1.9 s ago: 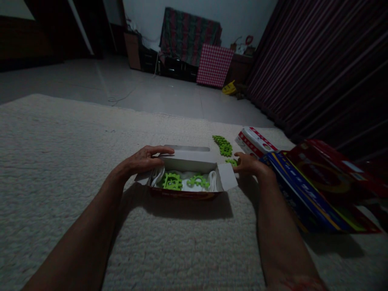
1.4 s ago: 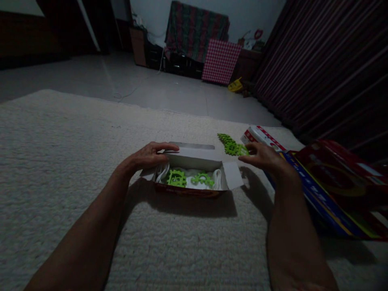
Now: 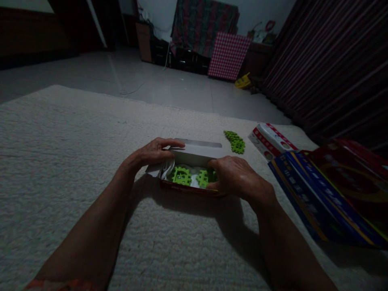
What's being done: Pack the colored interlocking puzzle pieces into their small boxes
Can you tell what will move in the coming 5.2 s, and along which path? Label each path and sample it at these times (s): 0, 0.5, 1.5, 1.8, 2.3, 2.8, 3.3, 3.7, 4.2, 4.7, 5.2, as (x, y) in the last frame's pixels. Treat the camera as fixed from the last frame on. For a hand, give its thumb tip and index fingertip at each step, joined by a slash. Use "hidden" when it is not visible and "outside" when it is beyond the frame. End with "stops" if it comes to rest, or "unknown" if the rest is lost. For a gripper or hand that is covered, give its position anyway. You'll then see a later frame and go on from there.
green lettered puzzle piece: (238, 146) (238, 146) (238, 147) (247, 140) (213, 164) (209, 174) (206, 178) (205, 181) (205, 179) (208, 180) (208, 180)
right hand: (211, 185)/(212, 174) (215, 183)/(212, 178) (233, 150)/(239, 140) (242, 141)/(249, 132) (209, 170)/(213, 155) (206, 182)/(212, 171) (214, 183)/(214, 175) (207, 179)/(204, 183) (206, 180)/(203, 183) (233, 134)/(229, 133) (227, 138)/(233, 129)

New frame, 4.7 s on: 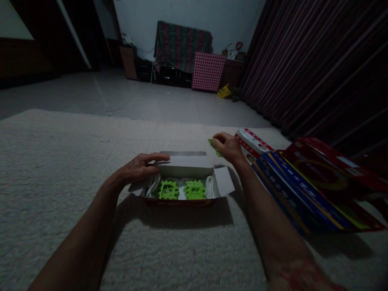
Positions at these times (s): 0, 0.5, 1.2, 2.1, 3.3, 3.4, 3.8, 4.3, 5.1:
green frame puzzle piece: hidden hidden hidden hidden hidden hidden (217, 163) (228, 146) (167, 185)
stack of green puzzle pieces: (216, 145) (215, 144) (221, 153) (224, 155) (219, 164) (218, 164) (222, 164) stops
right hand: (214, 143)/(211, 142) (211, 146)/(216, 137) (218, 155)/(220, 150) (218, 155)/(222, 151) (221, 168)/(213, 162) (221, 168)/(214, 164) (218, 169)/(214, 167) (223, 152)/(223, 141) (167, 195)/(170, 186)

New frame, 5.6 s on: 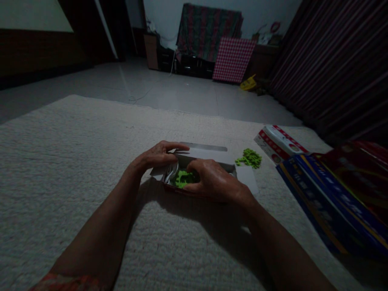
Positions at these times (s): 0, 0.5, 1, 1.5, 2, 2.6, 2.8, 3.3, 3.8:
green frame puzzle piece: hidden hidden hidden (242, 162) (245, 152) (189, 170) (187, 173) (185, 176) (185, 177)
right hand: (185, 186)/(190, 180) (190, 185)/(186, 181) (245, 152)/(238, 153) (248, 166)/(239, 159) (245, 159)/(243, 146) (192, 181)/(188, 162) (186, 185)/(188, 171) (189, 182)/(190, 175) (191, 184)/(188, 178)

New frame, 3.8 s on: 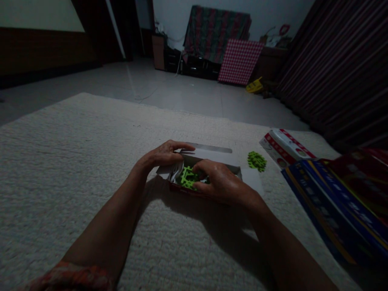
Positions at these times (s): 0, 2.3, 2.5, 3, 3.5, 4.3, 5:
green openwork puzzle piece: hidden hidden (250, 147) (216, 180) (219, 181) (216, 185) (216, 185)

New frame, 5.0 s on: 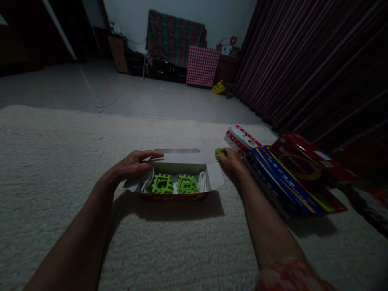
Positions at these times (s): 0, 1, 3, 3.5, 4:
green window puzzle piece: (221, 154) (161, 182) (162, 186) stops
solid green puzzle piece: hidden (217, 157) (221, 156) (221, 157) (224, 151)
right hand: (219, 155)/(220, 151) (170, 187)/(162, 177) (223, 153)/(221, 154) (224, 155)/(222, 156) (224, 153)/(225, 151)

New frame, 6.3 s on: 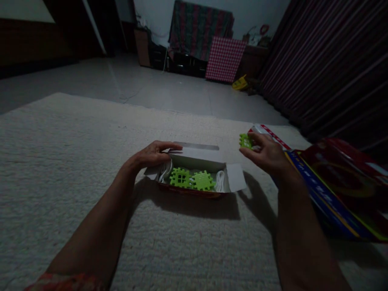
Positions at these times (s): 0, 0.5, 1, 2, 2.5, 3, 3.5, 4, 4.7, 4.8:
green square puzzle piece: (246, 141) (181, 171) (180, 176) (182, 176) (182, 176) (182, 176) hidden hidden hidden hidden
left hand: (168, 160)/(181, 150) (167, 160)/(181, 150) (166, 160)/(182, 150) (156, 153)/(155, 142) (166, 163)/(165, 149) (169, 167)/(169, 141) (170, 165)/(171, 156) (169, 166)/(167, 165) (175, 170)/(178, 164) (176, 171)/(178, 160)
right hand: (240, 149)/(244, 136) (178, 181)/(178, 166) (176, 182)/(179, 173) (250, 151)/(241, 150) (250, 162)/(241, 154) (222, 169)/(231, 151) (222, 169)/(222, 159) (231, 175)/(221, 165) (214, 183)/(216, 174) (215, 182)/(219, 172)

